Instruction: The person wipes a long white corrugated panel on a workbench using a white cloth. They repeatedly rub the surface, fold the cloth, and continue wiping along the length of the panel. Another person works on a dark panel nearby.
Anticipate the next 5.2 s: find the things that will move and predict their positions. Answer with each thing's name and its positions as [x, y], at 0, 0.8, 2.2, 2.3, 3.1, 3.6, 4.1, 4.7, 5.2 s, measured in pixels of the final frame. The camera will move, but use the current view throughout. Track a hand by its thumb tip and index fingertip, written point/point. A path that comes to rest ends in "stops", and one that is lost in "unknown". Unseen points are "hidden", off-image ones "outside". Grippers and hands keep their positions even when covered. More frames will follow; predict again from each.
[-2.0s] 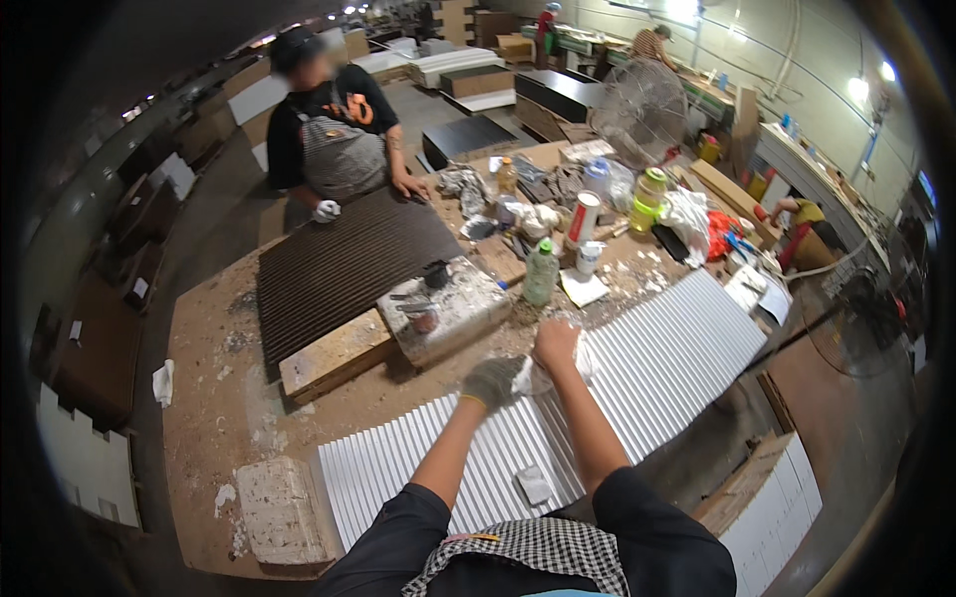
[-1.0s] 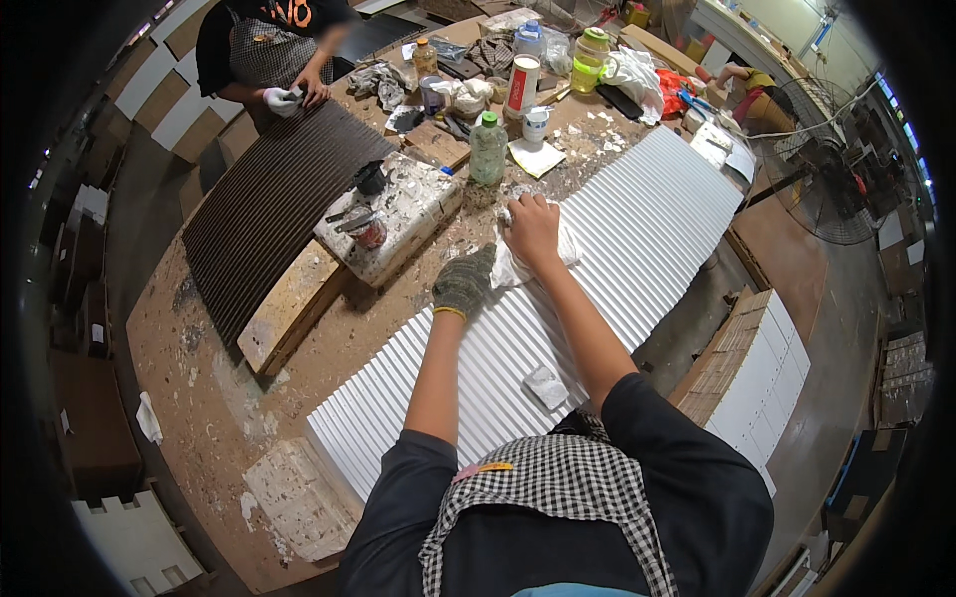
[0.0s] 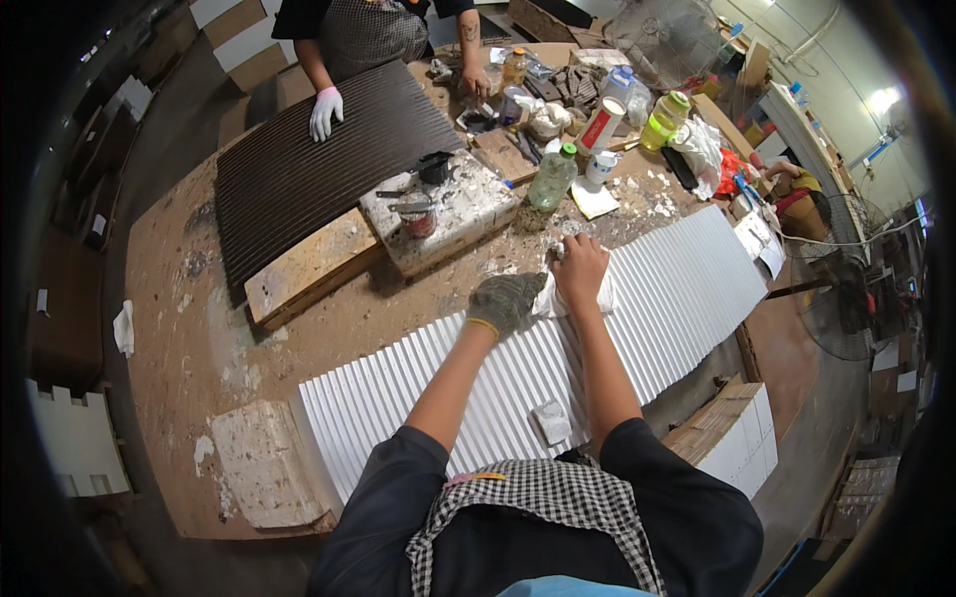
white cloth: [575, 290] [573, 291] [569, 287] [569, 288] [625, 320] [568, 294] [588, 280] [628, 330] [628, 330]
small gray sanding pad: [551, 422] [551, 422] [551, 422] [551, 422] [551, 422] [551, 422] [551, 422] [554, 410] [558, 385]
left hand: [535, 312]/[536, 284] [538, 307]/[540, 276] [535, 310]/[532, 280] [534, 311]/[531, 281] [182, 461]/[127, 403] [394, 400]/[367, 372] [474, 447]/[453, 410] [460, 413]/[456, 388] [453, 377]/[437, 342]

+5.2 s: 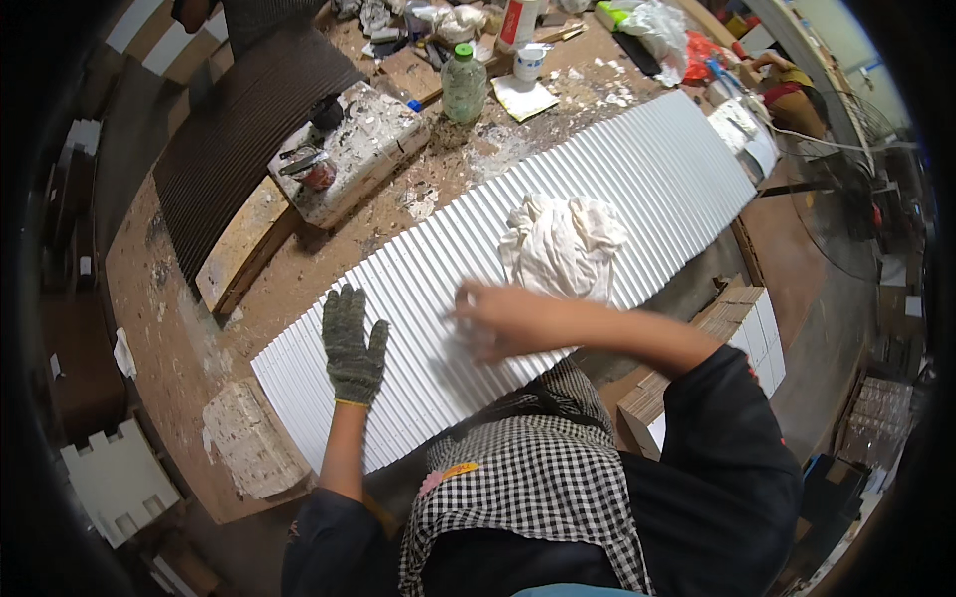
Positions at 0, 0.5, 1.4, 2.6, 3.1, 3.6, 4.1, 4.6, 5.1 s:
white cloth: [562, 248] [562, 248] [549, 264] [537, 254] [550, 270] stops
small gray sanding pad: [469, 328] [522, 97] [534, 103] stops
left hand: [383, 323]/[358, 291] [387, 330]/[361, 299] [379, 322]/[363, 287] [400, 315]/[372, 285] [404, 320]/[365, 283] [405, 316]/[358, 279] [375, 359]/[332, 335] [310, 463]/[290, 454] [416, 286]/[409, 244]
right hand: [468, 346]/[460, 329] [525, 110]/[519, 85] [574, 224]/[596, 189] [534, 250]/[562, 222] [623, 341]/[707, 265] [799, 554]/[827, 482] [325, 551]/[348, 522] outside outside

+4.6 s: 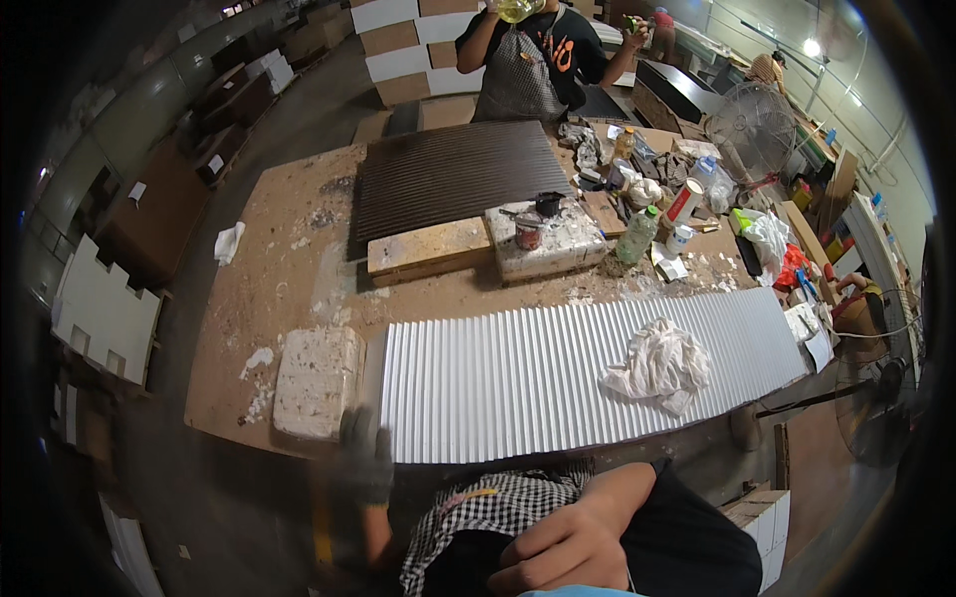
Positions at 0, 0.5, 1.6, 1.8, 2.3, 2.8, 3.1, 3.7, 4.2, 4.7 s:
white cloth: [660, 366] [660, 366] [661, 365] [668, 360] [631, 384] [635, 331] [650, 403] [623, 311] [679, 356] [738, 457]
left hand: [382, 430]/[368, 412] [574, 336]/[576, 311] [571, 312]/[561, 300] [566, 310]/[560, 299] [585, 309]/[586, 302] [578, 301]/[588, 298] [590, 312]/[586, 313] [560, 303]/[570, 295] [558, 295]/[563, 294] [577, 293]/[586, 285]
right hand: outside/[531, 582] outside [631, 362]/[654, 336] [655, 354]/[663, 341] [604, 384]/[617, 366] [643, 324]/[651, 321] [621, 397]/[644, 385] [607, 286]/[619, 289] [670, 338]/[682, 324] [751, 441]/[757, 434]

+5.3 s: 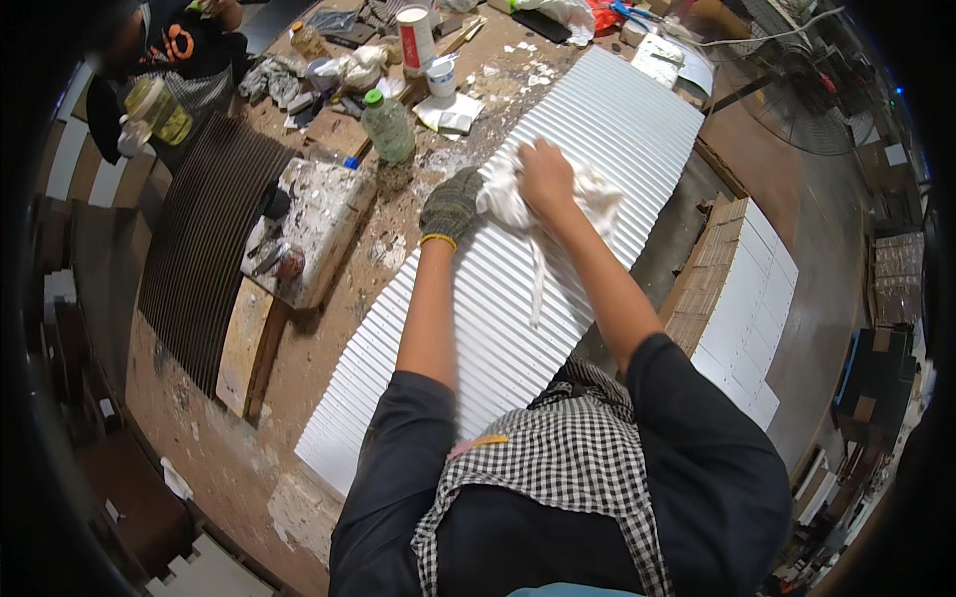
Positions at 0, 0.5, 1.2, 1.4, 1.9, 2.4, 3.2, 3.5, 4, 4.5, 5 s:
white cloth: [550, 197] [597, 247] [562, 218] [570, 240] [562, 226] [563, 221] [573, 238] [539, 393] [522, 408] [597, 290] [503, 213]
left hand: [476, 188]/[472, 167] [482, 177]/[478, 170] [472, 182]/[449, 148] [481, 260]/[460, 220] [365, 490]/[329, 464] outside outside [506, 389]/[502, 344] [542, 409]/[554, 374] [394, 260]/[400, 226] [437, 216]/[429, 213]
right hand: [525, 171]/[523, 157] [590, 223]/[595, 205] [537, 205]/[541, 182] [548, 238]/[560, 212] [544, 224]/[556, 204] [545, 215]/[554, 191] [562, 222]/[569, 207] [539, 378]/[548, 359] [526, 415]/[523, 374] [582, 261]/[588, 231] [477, 196]/[476, 179]

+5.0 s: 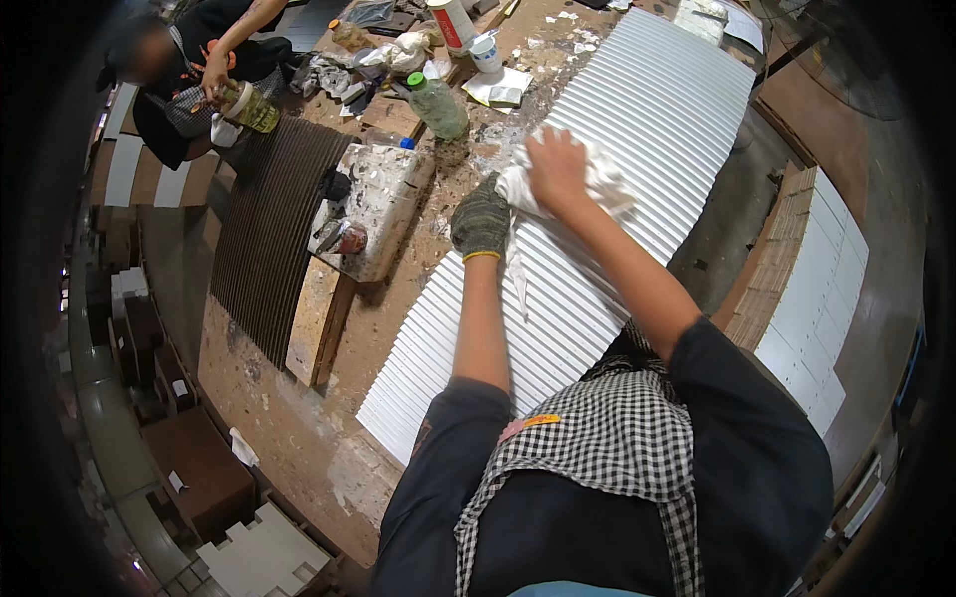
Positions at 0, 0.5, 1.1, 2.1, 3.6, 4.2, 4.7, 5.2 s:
white cloth: [562, 182] [591, 206] [596, 206] [717, 235] [642, 198] [581, 210] [570, 209] [564, 211]
left hand: [498, 188]/[491, 185] [503, 186]/[501, 184] [504, 184]/[501, 185] [497, 175]/[487, 174] [498, 186]/[493, 170] [476, 196]/[468, 195] [486, 205]/[472, 195] [474, 209]/[468, 205]
right hand: [535, 166]/[533, 150] [583, 185]/[581, 167] [585, 187]/[589, 169] [713, 203]/[720, 189] [655, 195]/[658, 166] [575, 203]/[571, 173] [579, 202]/[574, 171] [565, 207]/[564, 182]

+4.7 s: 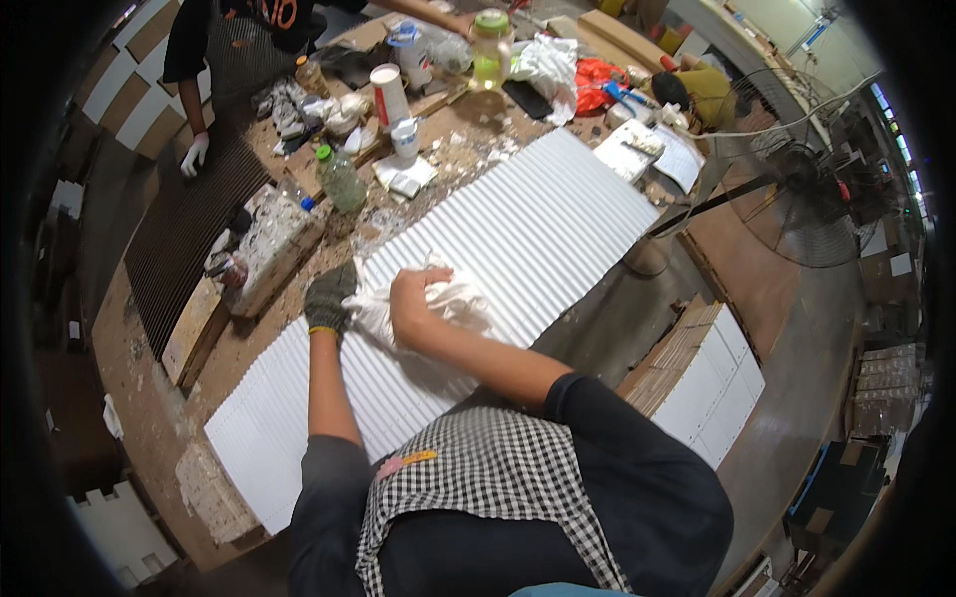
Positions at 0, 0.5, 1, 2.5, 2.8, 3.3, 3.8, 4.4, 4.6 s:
white cloth: [418, 309] [416, 308] [415, 305] [479, 323] [480, 323] [428, 241] [567, 384] [429, 252] [420, 220]
left hand: [353, 282]/[347, 267] [345, 281]/[344, 275] [345, 282]/[344, 265] [367, 261]/[366, 256] [373, 277]/[374, 266] [369, 266]/[372, 268] [369, 266]/[369, 261] [365, 269]/[366, 262] [367, 261]/[368, 258]
right hand: [429, 304]/[433, 274] [419, 304]/[425, 282] [421, 311]/[425, 287] [458, 291]/[466, 280] [471, 290]/[475, 286] [416, 207]/[418, 200] [554, 361]/[560, 356] [412, 222]/[417, 217] [422, 187]/[427, 180]

